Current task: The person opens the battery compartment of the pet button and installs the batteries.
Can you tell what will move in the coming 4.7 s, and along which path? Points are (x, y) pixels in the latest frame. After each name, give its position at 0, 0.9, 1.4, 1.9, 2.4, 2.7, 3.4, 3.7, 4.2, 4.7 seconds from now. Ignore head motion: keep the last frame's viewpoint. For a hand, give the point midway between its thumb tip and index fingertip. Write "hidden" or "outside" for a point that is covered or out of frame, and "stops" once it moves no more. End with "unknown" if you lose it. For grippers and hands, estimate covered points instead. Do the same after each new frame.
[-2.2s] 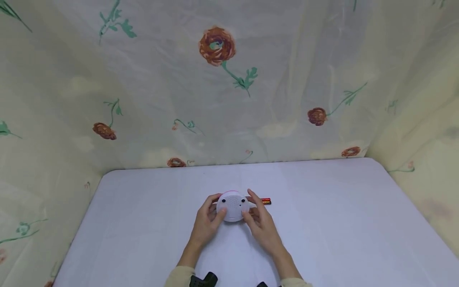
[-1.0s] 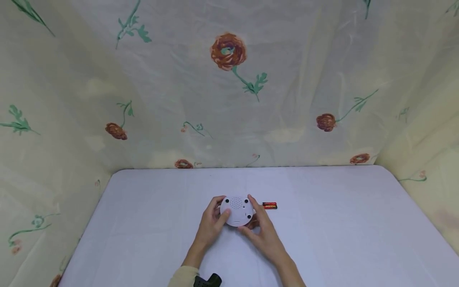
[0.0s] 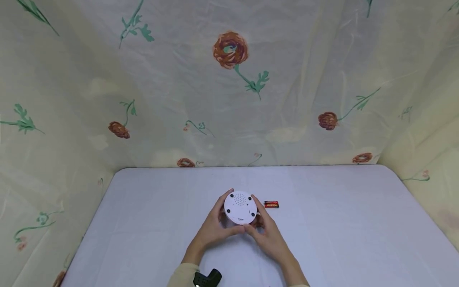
right hand: (255, 205) (254, 205) (254, 205) (247, 213) stops

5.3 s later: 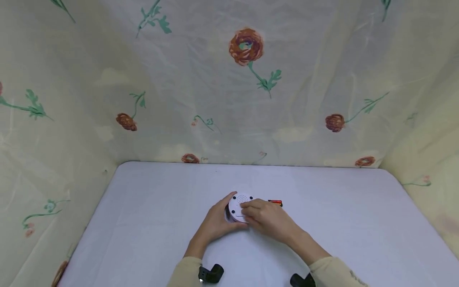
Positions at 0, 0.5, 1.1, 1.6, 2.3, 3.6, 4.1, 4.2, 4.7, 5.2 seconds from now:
white battery cover: (242, 214) (242, 210) (244, 209) (249, 215) (254, 225) (254, 238) stops
right hand: (252, 211) (254, 210) (257, 209) (264, 214) (270, 224) (265, 237) (264, 231) (264, 230) (278, 208) (287, 200)

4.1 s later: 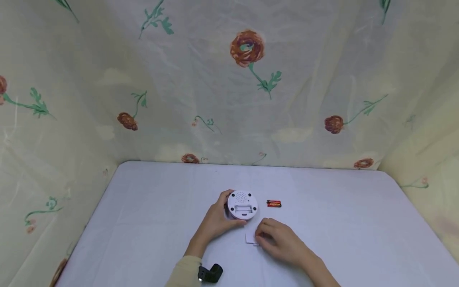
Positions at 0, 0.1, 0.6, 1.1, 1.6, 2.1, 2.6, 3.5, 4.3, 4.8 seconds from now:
red and black battery: (274, 206) (274, 206) (274, 206) (274, 206) (276, 205) (274, 206) (275, 205) (272, 201) (262, 204) (257, 206)
right hand: (263, 231) (263, 230) (277, 209) (287, 201) (285, 203) (284, 205) (284, 204) (281, 200) (270, 202) (265, 203)

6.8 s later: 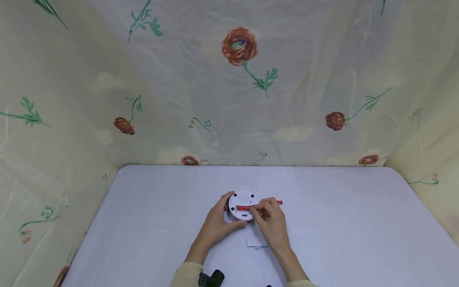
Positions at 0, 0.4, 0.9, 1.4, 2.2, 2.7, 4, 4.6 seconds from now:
right hand: (258, 205) (258, 205) (258, 206) (258, 206) (257, 206) (256, 207) (277, 199) (276, 201)

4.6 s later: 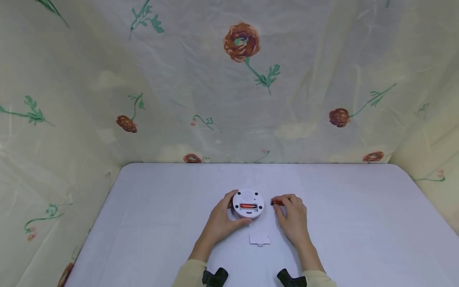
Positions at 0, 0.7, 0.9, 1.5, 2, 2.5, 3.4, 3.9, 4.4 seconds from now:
red and black battery: (277, 203) (277, 198) (278, 197) (274, 199) (269, 201) (264, 202) (256, 207) (250, 209) (249, 212)
right hand: (279, 198) (279, 195) (280, 193) (275, 195) (270, 196) (266, 199) (258, 201) (254, 204) (248, 205)

